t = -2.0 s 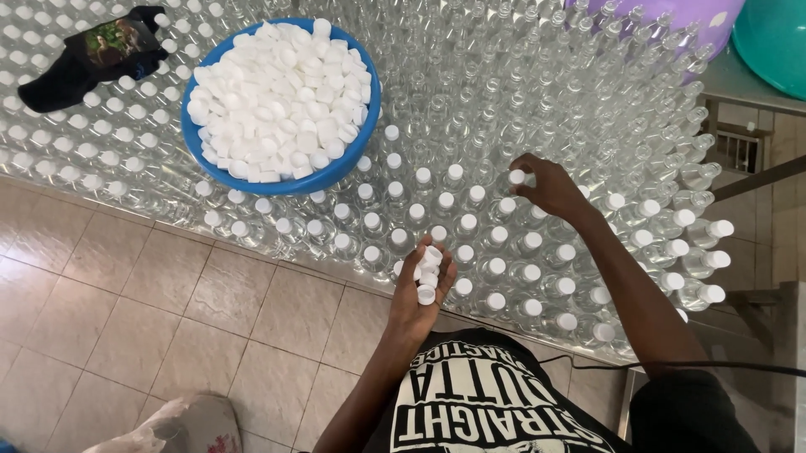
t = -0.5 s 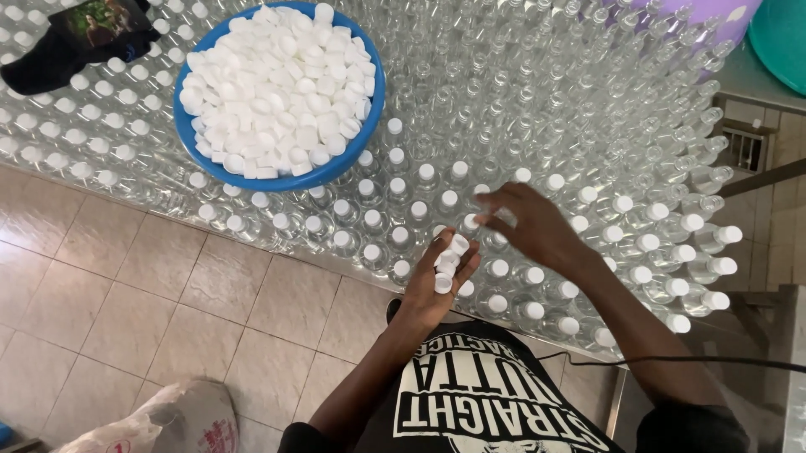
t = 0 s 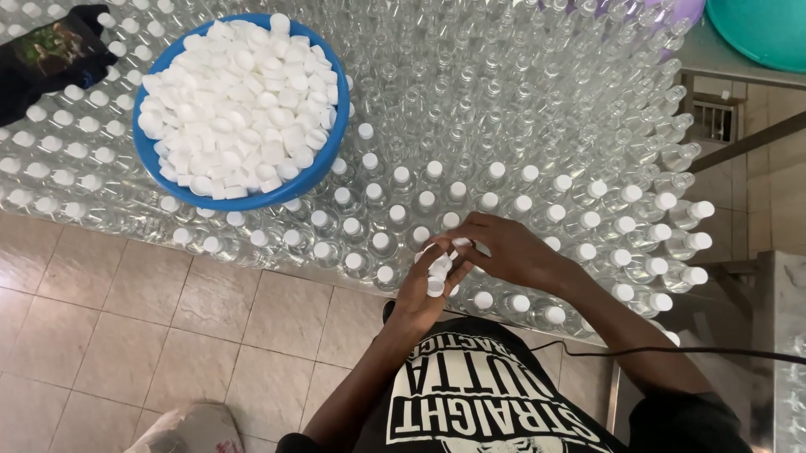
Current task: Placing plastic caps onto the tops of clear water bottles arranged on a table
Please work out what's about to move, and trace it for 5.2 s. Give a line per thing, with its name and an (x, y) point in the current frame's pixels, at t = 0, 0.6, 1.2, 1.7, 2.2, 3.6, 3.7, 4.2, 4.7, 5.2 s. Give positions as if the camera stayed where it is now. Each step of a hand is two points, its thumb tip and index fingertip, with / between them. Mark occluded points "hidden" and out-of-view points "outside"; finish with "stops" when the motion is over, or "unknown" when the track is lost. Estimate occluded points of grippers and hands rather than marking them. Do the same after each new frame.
handful of white caps: (440, 272) (424, 270) (413, 273) (413, 268) (416, 271) (385, 286) (386, 285) (375, 275) (386, 275) (447, 292)
white plastic cap: (460, 243) (468, 173) (469, 157) (466, 163) hidden (468, 161) stops
left hand: (442, 242)/(442, 241) (424, 242)/(427, 241) (408, 244)/(422, 229) (408, 240)/(429, 228) (420, 246)/(439, 232) (381, 255)/(395, 255) (383, 254)/(396, 254) (377, 255)/(394, 235) (391, 246)/(409, 251) (453, 254)/(464, 273)
right hand: (459, 249)/(446, 239) (463, 183)/(458, 165) (462, 157)/(464, 151) (463, 157)/(464, 157) (465, 160)/(468, 144) (420, 135)/(423, 132) (420, 135)/(421, 134) (421, 135)/(424, 132) (396, 266)/(386, 231) (534, 221)/(535, 204)

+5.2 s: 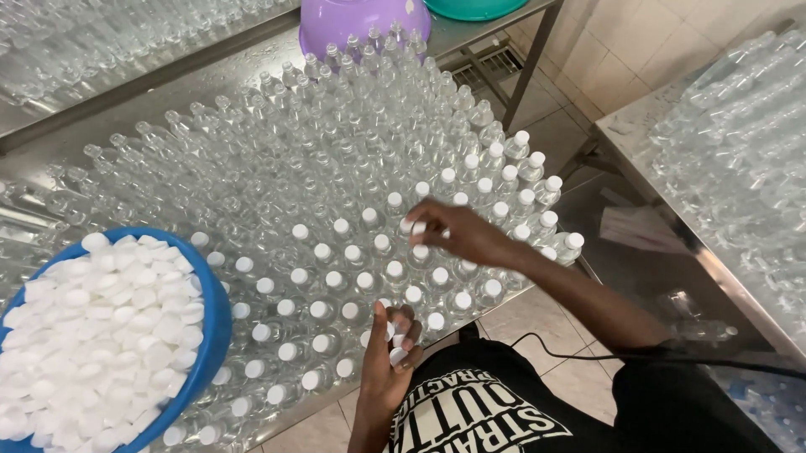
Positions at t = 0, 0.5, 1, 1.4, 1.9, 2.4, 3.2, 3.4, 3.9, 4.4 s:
handful of white caps: (395, 342) (416, 323) (431, 307) (431, 299) (442, 292) (450, 301) (429, 308) (432, 305) stops
white plastic cap: (418, 228) (495, 128) (491, 132) (491, 136) (495, 126) stops
white plastic cap: hidden hidden hidden hidden (435, 272) (453, 282) (484, 103) (484, 102) (483, 107) (481, 109)
left hand: (376, 309)/(397, 316) (384, 296)/(409, 315) (394, 285)/(427, 298) (405, 279)/(428, 285) (428, 272)/(445, 271) (472, 278)/(465, 277) (423, 285)/(419, 277) (426, 280)/(422, 274) (424, 275)/(423, 272) (426, 279)/(425, 261)
right hand: (415, 236)/(407, 223) (490, 136)/(492, 123) (489, 125)/(493, 132) (489, 125)/(489, 129) (492, 131)/(487, 119) (463, 284)/(438, 280) (479, 112)/(480, 100) (477, 102)/(480, 103) (479, 102)/(475, 108) (477, 103)/(476, 109)

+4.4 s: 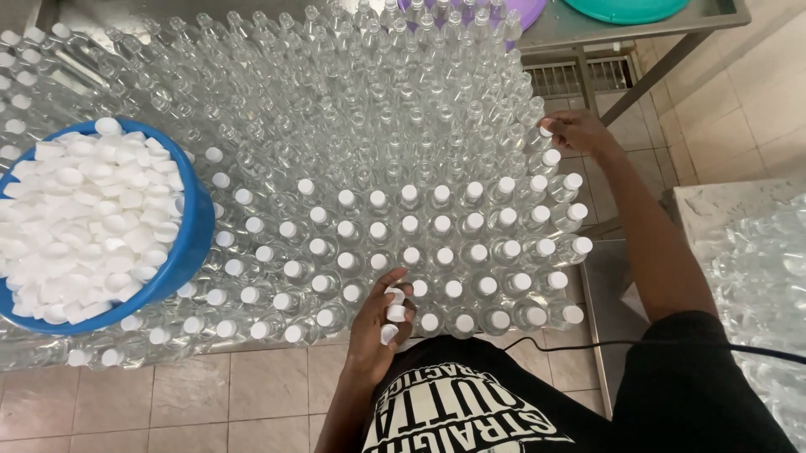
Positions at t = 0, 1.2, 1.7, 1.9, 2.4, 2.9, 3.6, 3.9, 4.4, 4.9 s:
handful of white caps: (393, 315) (375, 329) (374, 329) (372, 327) (379, 321) (403, 344) (375, 320) (369, 315) (373, 305) (389, 291)
white plastic cap: hidden hidden hidden hidden hidden (424, 317) (520, 125) (520, 128) stops
left hand: (393, 291)/(403, 271) (377, 300)/(390, 284) (380, 316)/(384, 290) (378, 307)/(381, 286) (380, 300)/(391, 275) (421, 311)/(419, 269) (360, 287)/(369, 282) (364, 299)/(359, 284) (370, 299)/(362, 279) (387, 286)/(378, 268)
right hand: (544, 121)/(540, 126) (514, 164)/(515, 142) (511, 153)/(509, 150) (511, 152)/(510, 152) (516, 155)/(511, 148) (429, 334)/(409, 309) (511, 136)/(516, 119) (515, 119)/(514, 117) stops

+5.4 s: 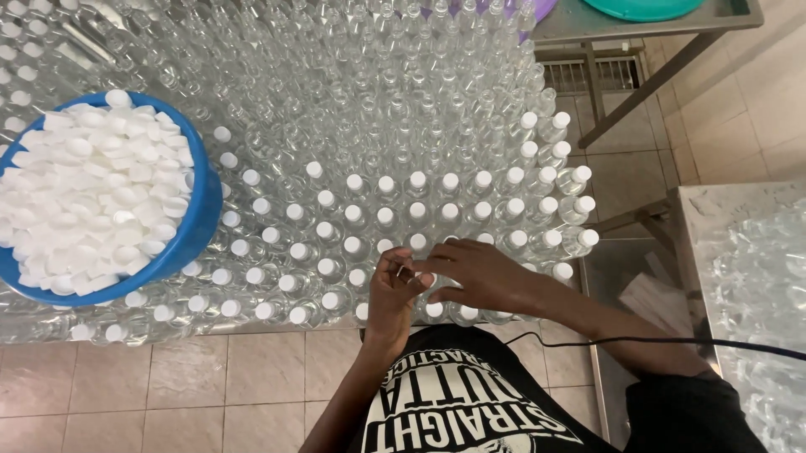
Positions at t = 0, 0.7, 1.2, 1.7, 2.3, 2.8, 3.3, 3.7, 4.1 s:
white plastic cap: (424, 277) (501, 146) (500, 145) (497, 148) hidden hidden hidden hidden hidden
left hand: (429, 274)/(408, 254) (380, 270)/(373, 263) (389, 263)/(385, 259) (379, 257)/(380, 252) (119, 266)/(64, 246) (152, 260)/(55, 206) (155, 235)/(80, 204) (140, 201)/(89, 181) (110, 184)/(68, 165)
right hand: (431, 293)/(417, 267) (495, 157)/(498, 142) (494, 144)/(492, 141) (494, 144)/(491, 142) (487, 141)/(499, 126) (187, 248)/(156, 184) (160, 236)/(116, 179) (138, 233)/(96, 181) (132, 221)/(90, 176)

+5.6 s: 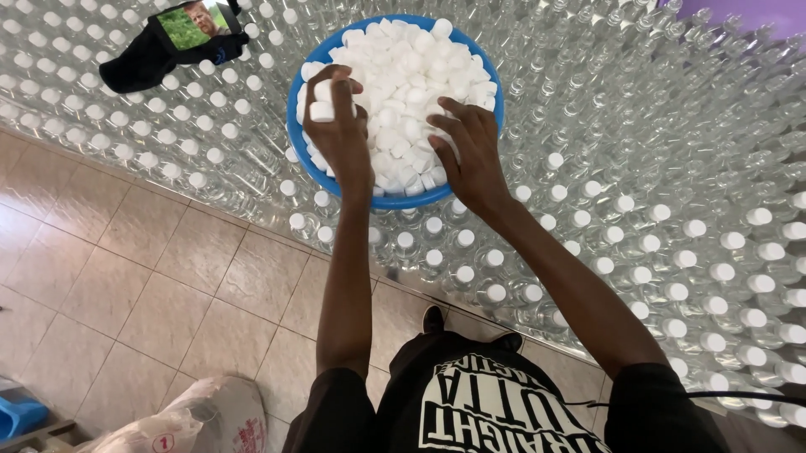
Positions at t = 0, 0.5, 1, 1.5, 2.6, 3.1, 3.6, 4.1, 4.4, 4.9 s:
handful of white caps: (327, 103) (356, 126) (466, 220) (532, 293) (614, 306) (609, 291) (619, 301) (616, 301) (600, 298) (596, 297)
white plastic cap: hidden (461, 129) (651, 167) outside (761, 189) (754, 189) (770, 185) stops
white plastic cap: hidden hidden hidden hidden hidden hidden hidden (753, 229) (748, 200) (735, 196)
left hand: (343, 77)/(350, 77) (340, 97)/(354, 97) (461, 190)/(481, 194) (536, 267)/(547, 274) (619, 283)/(625, 289) (617, 265)/(630, 269) (647, 280)/(646, 295) (640, 279)/(646, 284) (617, 275)/(623, 277) (609, 275)/(614, 277)
right hand: (434, 137)/(430, 121) (449, 132)/(449, 115) (647, 164)/(631, 151) (799, 229)/outside (754, 179)/(743, 185) (751, 180)/(747, 180) (639, 303)/(637, 275) (720, 235)/(727, 214) (725, 204)/(731, 185) (705, 196)/(705, 188)

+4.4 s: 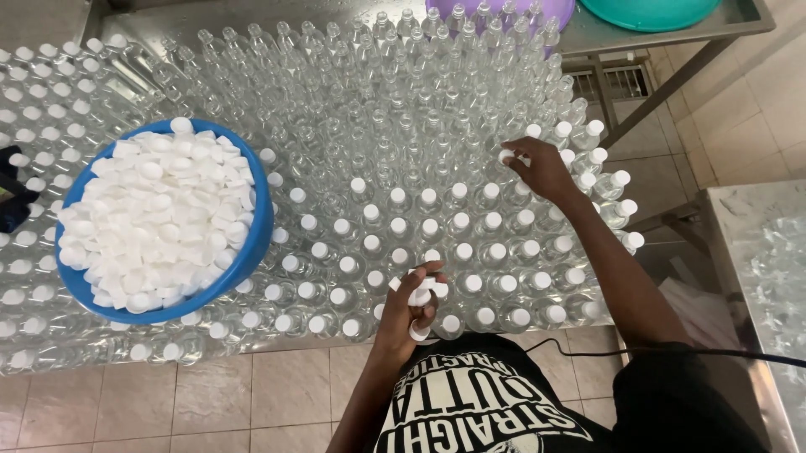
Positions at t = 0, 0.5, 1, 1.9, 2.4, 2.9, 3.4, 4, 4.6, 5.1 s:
white plastic cap: hidden hidden hidden (422, 300) (473, 212) (485, 158) (474, 164) (474, 165) (466, 167) hidden
white plastic cap: hidden hidden hidden hidden hidden hidden hidden hidden (426, 261) (449, 186)
left hand: (422, 271)/(439, 266) (422, 272)/(437, 268) (418, 269)/(435, 264) (459, 296)/(448, 317) (446, 295)/(450, 289) (436, 297)/(446, 292) (432, 296)/(440, 290) (428, 273)/(442, 275) (425, 272)/(452, 303) (424, 283)/(438, 289)
right hand: (505, 161)/(502, 144) (494, 159)/(495, 150) (494, 163)/(492, 157) (427, 300)/(420, 294) (477, 221)/(466, 206) (480, 170)/(481, 156) (469, 161)/(470, 158) (469, 162)/(467, 162) (440, 263)/(429, 254) (450, 203)/(439, 177)

